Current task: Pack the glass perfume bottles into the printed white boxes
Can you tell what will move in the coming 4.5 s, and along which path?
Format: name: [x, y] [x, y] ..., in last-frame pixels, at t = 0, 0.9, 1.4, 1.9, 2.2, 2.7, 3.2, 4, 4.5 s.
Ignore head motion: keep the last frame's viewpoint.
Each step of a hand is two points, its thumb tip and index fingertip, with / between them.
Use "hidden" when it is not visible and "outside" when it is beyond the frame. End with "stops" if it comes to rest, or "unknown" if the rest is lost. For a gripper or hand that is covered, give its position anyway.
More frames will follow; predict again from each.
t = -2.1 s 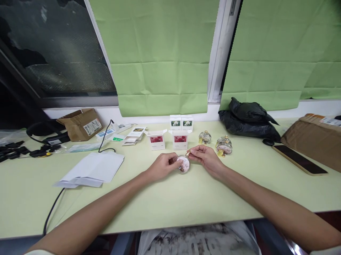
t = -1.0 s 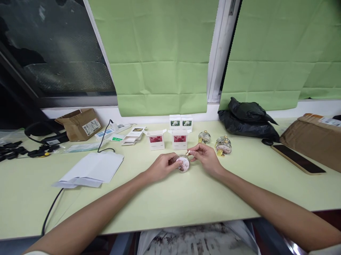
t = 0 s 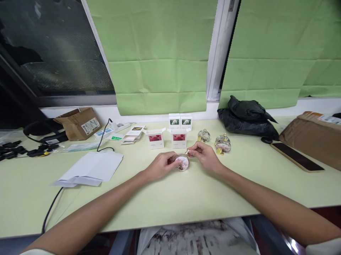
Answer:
round glass perfume bottle with pink label: [182, 162] [181, 162] [181, 159] [181, 158] [181, 159] [181, 159] [179, 159] [173, 154] [178, 156]
small gold spray nozzle: [186, 152] [186, 153] [185, 150] [185, 150] [184, 151] [182, 152] [181, 151] [173, 147] [178, 150]
left hand: [182, 160]/[177, 165] [181, 161]/[176, 165] [182, 161]/[176, 163] [183, 161]/[177, 161] [182, 161]/[177, 161] [181, 162]/[175, 164] [180, 162]/[172, 162] [175, 158]/[170, 156] [179, 161]/[175, 158]
right hand: [188, 151]/[190, 152] [188, 151]/[190, 153] [188, 151]/[188, 149] [186, 151]/[186, 148] [187, 152]/[184, 148] [186, 152]/[182, 149] [184, 153]/[181, 149] [203, 142]/[202, 138] [199, 149]/[197, 146]

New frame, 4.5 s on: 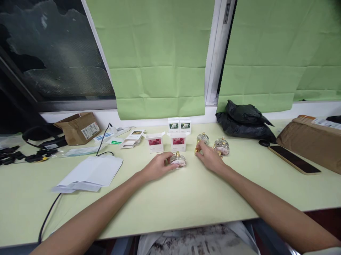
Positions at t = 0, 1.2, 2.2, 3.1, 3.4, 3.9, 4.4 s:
round glass perfume bottle with pink label: [178, 160] [182, 163] [181, 163] [171, 157] [171, 157] [167, 156] [166, 156]
yellow-gold perfume cap: [197, 150] [182, 153] [181, 155] [169, 150] [170, 150] [166, 149] [166, 149]
left hand: [179, 165]/[175, 162] [181, 168]/[177, 165] [181, 168]/[178, 165] [170, 161]/[166, 160] [173, 160]/[169, 155] [170, 158]/[167, 152] [165, 150]/[163, 142]
right hand: [199, 153]/[197, 150] [185, 156]/[181, 151] [185, 158]/[182, 155] [188, 156]/[185, 152] [187, 158]/[185, 156] [202, 143]/[200, 143] [218, 140]/[225, 143]

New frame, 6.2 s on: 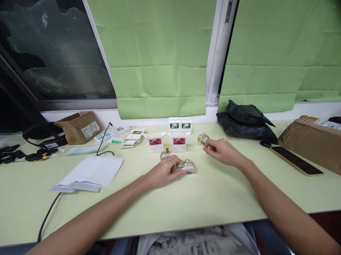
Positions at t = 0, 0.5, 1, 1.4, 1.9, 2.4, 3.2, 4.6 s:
small gold spray nozzle: [222, 157] [221, 157] [195, 151] [188, 158] stops
right hand: [205, 150]/[208, 152] [225, 160]/[226, 159] [198, 152]/[198, 152] [191, 161]/[188, 159] [192, 153]/[190, 155] [191, 154]/[191, 156] [191, 155]/[189, 155] [191, 159]/[188, 161]

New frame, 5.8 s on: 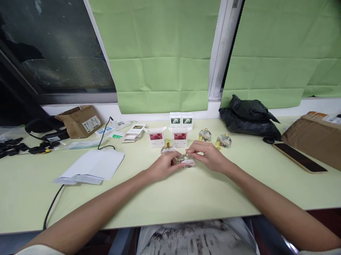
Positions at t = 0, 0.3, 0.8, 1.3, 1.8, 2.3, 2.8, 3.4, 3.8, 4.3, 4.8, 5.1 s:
right hand: [191, 153]/[189, 157] [190, 154]/[189, 159] [190, 154]/[189, 159] [190, 154]/[189, 158] [190, 154]/[190, 158] [190, 154]/[189, 158] [190, 154]/[189, 157] [189, 154]/[189, 156] [187, 153]/[189, 155] [188, 154]/[188, 157] [189, 153]/[187, 153] [187, 156]/[189, 148]

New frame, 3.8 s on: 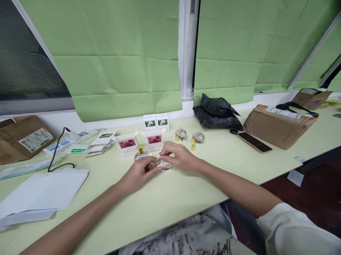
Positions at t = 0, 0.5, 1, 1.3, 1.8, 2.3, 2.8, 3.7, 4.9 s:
right hand: [162, 157]/[164, 159] [163, 158]/[164, 161] [163, 157]/[161, 158] [162, 161]/[163, 152] [167, 156]/[166, 156] [169, 155]/[168, 157] stops

